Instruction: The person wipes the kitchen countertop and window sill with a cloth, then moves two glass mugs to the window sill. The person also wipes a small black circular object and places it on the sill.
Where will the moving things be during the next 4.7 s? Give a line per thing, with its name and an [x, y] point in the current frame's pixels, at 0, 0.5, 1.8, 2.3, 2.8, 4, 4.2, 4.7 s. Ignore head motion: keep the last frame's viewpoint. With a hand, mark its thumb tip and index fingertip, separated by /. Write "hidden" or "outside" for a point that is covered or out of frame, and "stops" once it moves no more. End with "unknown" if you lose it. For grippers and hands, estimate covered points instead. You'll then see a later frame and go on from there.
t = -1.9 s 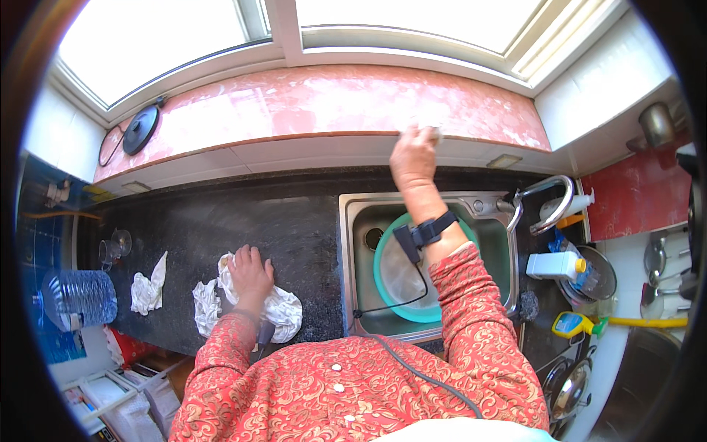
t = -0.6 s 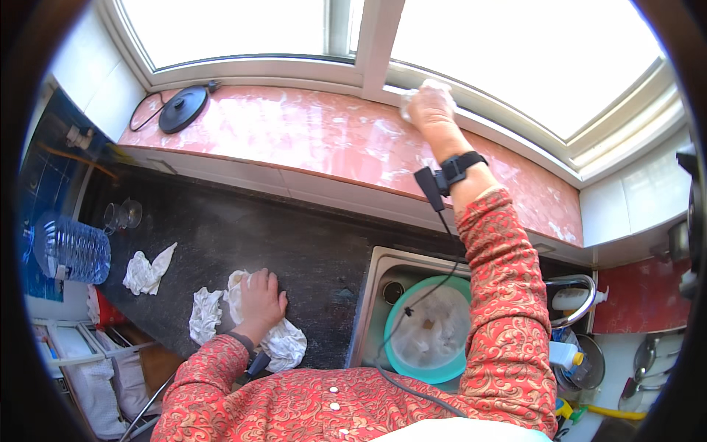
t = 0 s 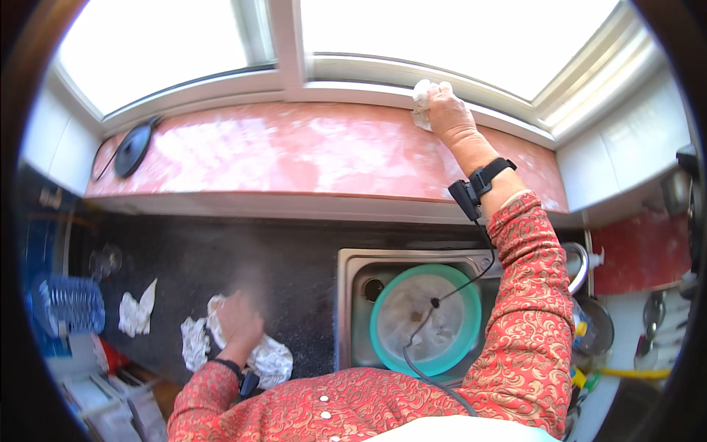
white wiping cloth: [426, 102] [521, 127] [417, 90] [214, 100] outside [285, 75] [286, 86] [179, 101]
left hand: [258, 316]/[246, 297] [250, 318]/[238, 296] [264, 314]/[250, 294] [267, 313]/[253, 294] [267, 309]/[253, 293] [271, 312]/[257, 293] stops
right hand: [433, 102]/[434, 92] [519, 129]/[525, 117] [396, 100]/[404, 101] [221, 88]/[223, 83] outside [294, 75]/[296, 71] [287, 88]/[292, 86] [182, 95]/[178, 92]

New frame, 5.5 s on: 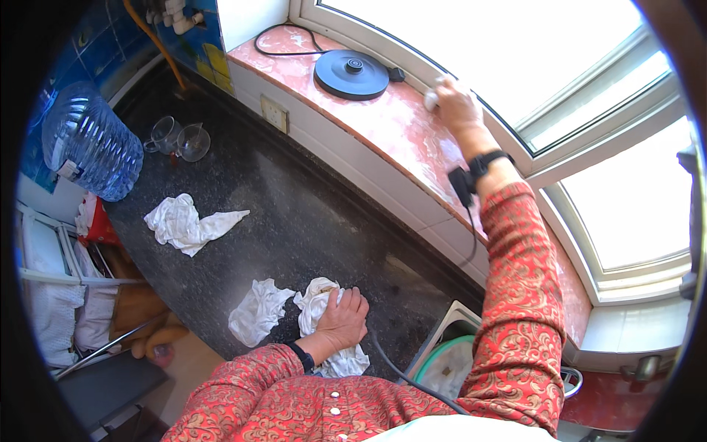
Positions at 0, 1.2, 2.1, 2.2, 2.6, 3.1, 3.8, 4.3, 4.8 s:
white wiping cloth: [436, 96] [488, 109] [392, 46] [438, 73] [425, 65] [302, 16] [305, 20] [304, 16] [279, 35]
left hand: [363, 323]/[363, 298] [336, 331]/[348, 309] [274, 297]/[288, 271] [273, 295]/[287, 270] [275, 295]/[288, 270] stops
right hand: [443, 102]/[441, 94] [489, 111]/[490, 114] [409, 52]/[408, 53] [450, 83]/[451, 88] [436, 73]/[440, 77] [313, 15]/[312, 15] [327, 23]/[316, 20] [330, 19]/[315, 13] [297, 34]/[290, 28]

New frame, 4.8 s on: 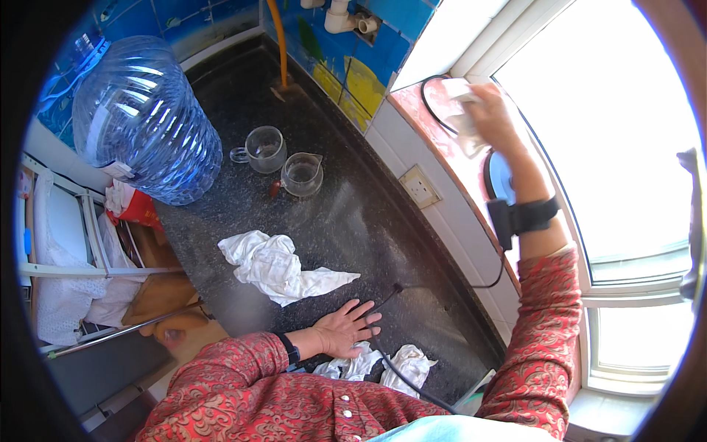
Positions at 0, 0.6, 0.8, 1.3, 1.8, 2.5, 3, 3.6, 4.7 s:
white wiping cloth: [464, 110] [439, 88] [414, 90] [454, 199] [407, 321] [398, 322] stops
clear glass mug: [265, 149] [265, 149] [265, 149] [265, 149] [265, 149] [265, 149] [258, 154] [254, 166] [559, 255]
spouted glass mug with brown handle: [302, 175] [302, 175] [302, 175] [302, 175] [302, 175] [302, 175] [301, 175] [309, 193] [559, 277]
left hand: [360, 351]/[376, 329] [361, 351]/[379, 329] [361, 350]/[379, 329] [357, 347]/[374, 325] [367, 330]/[372, 316] [250, 165]/[238, 140] [265, 184]/[262, 184] [251, 185]/[252, 201] [539, 254]/[534, 267]
right hand: [466, 105]/[458, 92] [435, 87]/[443, 86] [416, 99]/[422, 98] [462, 194]/[462, 179] [409, 308]/[415, 303] [291, 204]/[303, 196] [282, 183]/[284, 186] [311, 213]/[299, 220] [553, 283]/[537, 284]

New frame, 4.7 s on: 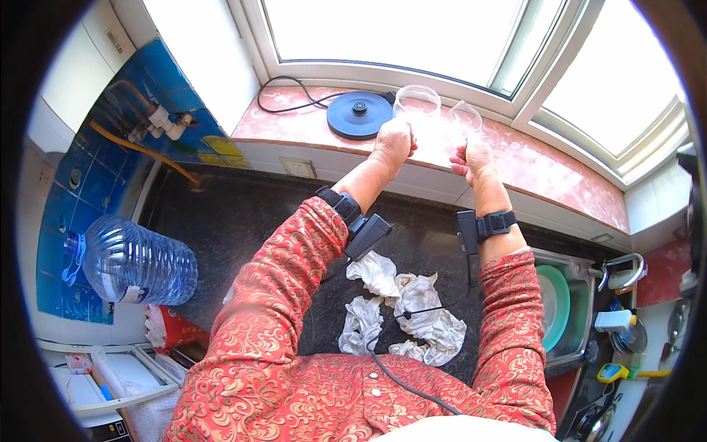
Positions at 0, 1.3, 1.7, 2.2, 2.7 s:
white wiping cloth: [376, 272] [376, 272] [418, 242] [404, 280] hidden
clear glass mug: [416, 110] hidden [425, 95] stops
spouted glass mug with brown handle: [465, 123] [477, 110] stops
left hand: [409, 125]/[412, 138] [293, 210]/[298, 211] [284, 307]/[274, 290] [278, 309]/[272, 301] [178, 321]/[178, 320]
right hand: [469, 132]/[458, 146] [385, 280]/[389, 250] [426, 235]/[424, 227] [407, 263]/[411, 267] [264, 243]/[258, 229]

